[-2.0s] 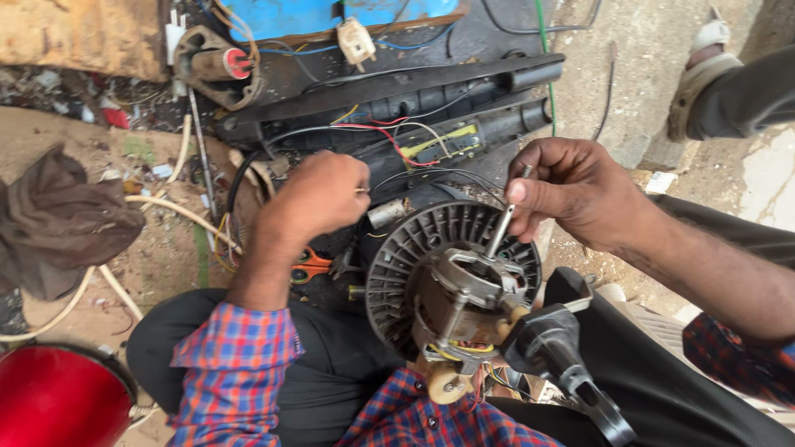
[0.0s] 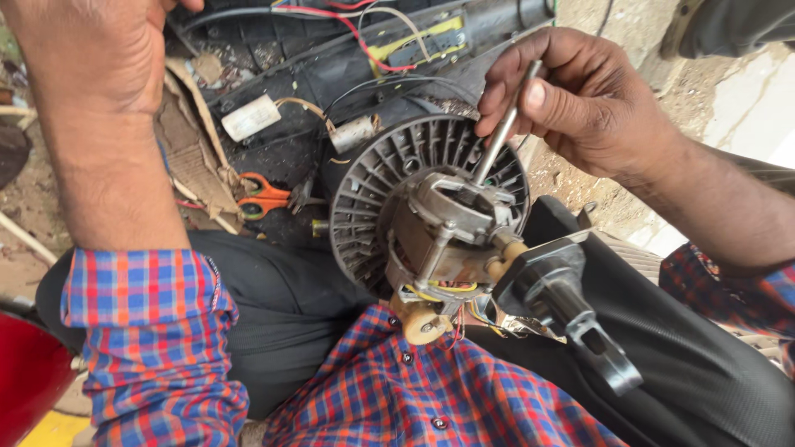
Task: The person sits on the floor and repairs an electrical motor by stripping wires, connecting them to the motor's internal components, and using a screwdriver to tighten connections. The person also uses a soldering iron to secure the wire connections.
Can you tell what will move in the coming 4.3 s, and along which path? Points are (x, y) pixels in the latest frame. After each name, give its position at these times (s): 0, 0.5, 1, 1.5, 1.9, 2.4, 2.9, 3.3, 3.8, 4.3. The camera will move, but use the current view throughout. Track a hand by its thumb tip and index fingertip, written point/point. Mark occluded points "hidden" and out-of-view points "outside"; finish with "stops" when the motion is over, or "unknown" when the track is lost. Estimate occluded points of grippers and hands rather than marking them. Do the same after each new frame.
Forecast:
black power cable with coloured wires: (205, 19) (205, 19) (205, 19) (205, 19) (186, 33) (160, 38) (153, 42) stops
left hand: outside outside outside (138, 2)/outside (187, 62)/(148, 21) (178, 61)/(156, 44) (153, 73)/(147, 57) (152, 71)/(117, 23) (90, 38)/outside (88, 20)/outside
right hand: (535, 95)/(505, 78) (701, 149)/(712, 126) (575, 322)/(579, 286) (565, 371)/(576, 322) (585, 366)/(599, 311) (583, 366)/(600, 305) (583, 359)/(599, 299) (574, 360)/(594, 299) (573, 387)/(593, 322) (574, 370)/(594, 307)

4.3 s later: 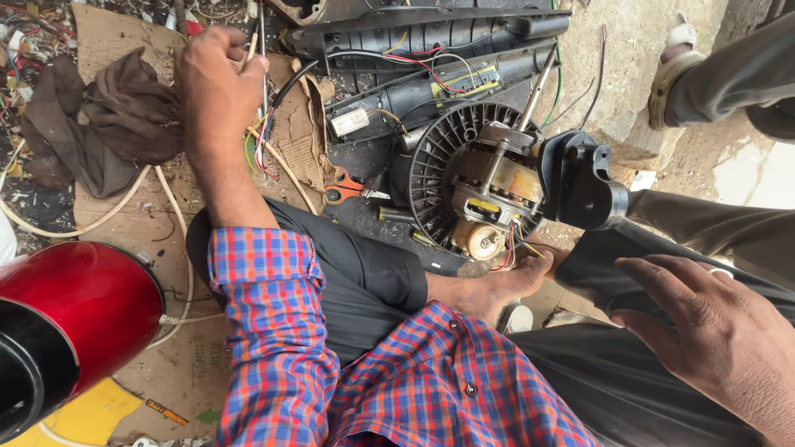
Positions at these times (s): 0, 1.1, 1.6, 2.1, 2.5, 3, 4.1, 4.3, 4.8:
long black ribbed plastic housing half: (429, 34) (429, 34) (429, 34) (429, 34) (429, 34) (432, 36) (454, 43) (453, 45) (455, 57)
black power cable with coloured wires: (291, 82) (291, 82) (286, 82) (282, 74) (294, 78) (334, 57) stops
left hand: (261, 62)/(239, 42) (265, 74)/(248, 60) (276, 112)/(271, 103) (269, 91)/(267, 78) (284, 96)/(270, 72) (316, 67)/(284, 22) (343, 88)/(342, 33) (353, 93)/(342, 36) (355, 126)/(356, 61)
right hand: (616, 322)/(625, 260) (617, 327)/(627, 264) (616, 331)/(628, 269) (614, 329)/(626, 267) (614, 328)/(626, 267) (618, 328)/(625, 265) (607, 328)/(617, 277) (608, 326)/(618, 276) (604, 322)/(612, 265)

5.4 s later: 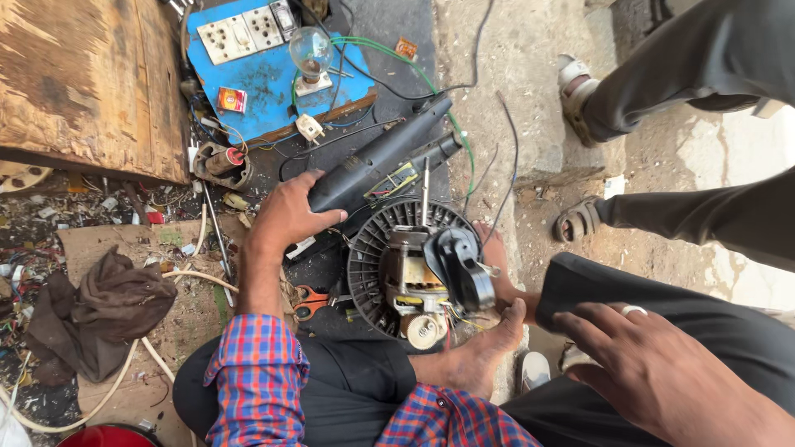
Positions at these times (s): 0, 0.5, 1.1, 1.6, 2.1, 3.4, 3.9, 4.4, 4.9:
long black ribbed plastic housing half: (379, 154) (361, 158) (343, 171) (351, 157) (352, 145) (345, 152) stops
orange-handled scissors: (318, 300) (318, 300) (318, 300) (318, 300) (318, 300) (318, 300) (297, 314) (272, 329) (438, 132)
left hand: (342, 218)/(320, 175) (320, 217)/(304, 183) (234, 203)/(218, 189) (292, 211)/(276, 188) (291, 191)/(269, 171) (88, 245)/(84, 247) (326, 300)/(328, 304) (285, 322)/(265, 329) (414, 144)/(411, 134)
right hand: (570, 376)/(560, 314) (593, 389)/(575, 325) outside/(508, 406) (507, 446)/(471, 397) (595, 397)/(570, 358) (419, 174)/(419, 170) (455, 160)/(443, 151) (432, 166)/(424, 155) (429, 154)/(415, 137)

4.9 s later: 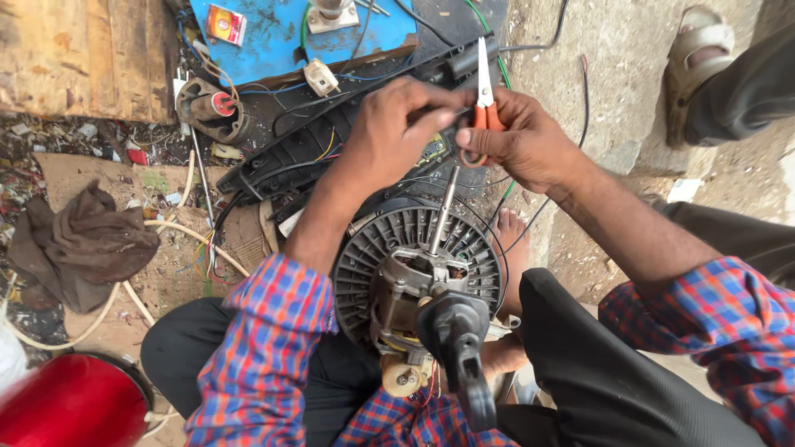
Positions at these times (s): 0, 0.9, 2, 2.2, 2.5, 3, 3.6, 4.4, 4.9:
orange-handled scissors: (484, 109) (443, 173) (435, 160) (430, 161) (431, 174) (429, 165) (456, 154) (407, 158) (409, 159)
left hand: (448, 122)/(447, 107) (403, 154)/(401, 156) (409, 143)/(421, 124) (413, 148)/(427, 128) (415, 149)/(421, 138) (416, 152)/(418, 135) (374, 142)/(371, 117) (379, 139)/(380, 131) (390, 144)/(387, 142)
right hand: (465, 138)/(453, 110) (452, 192)/(451, 167) (450, 197)/(447, 157) (453, 201)/(451, 163) (455, 202)/(450, 172) (448, 191)/(435, 156) (469, 174)/(457, 136) (436, 189)/(410, 139) (433, 193)/(412, 145)

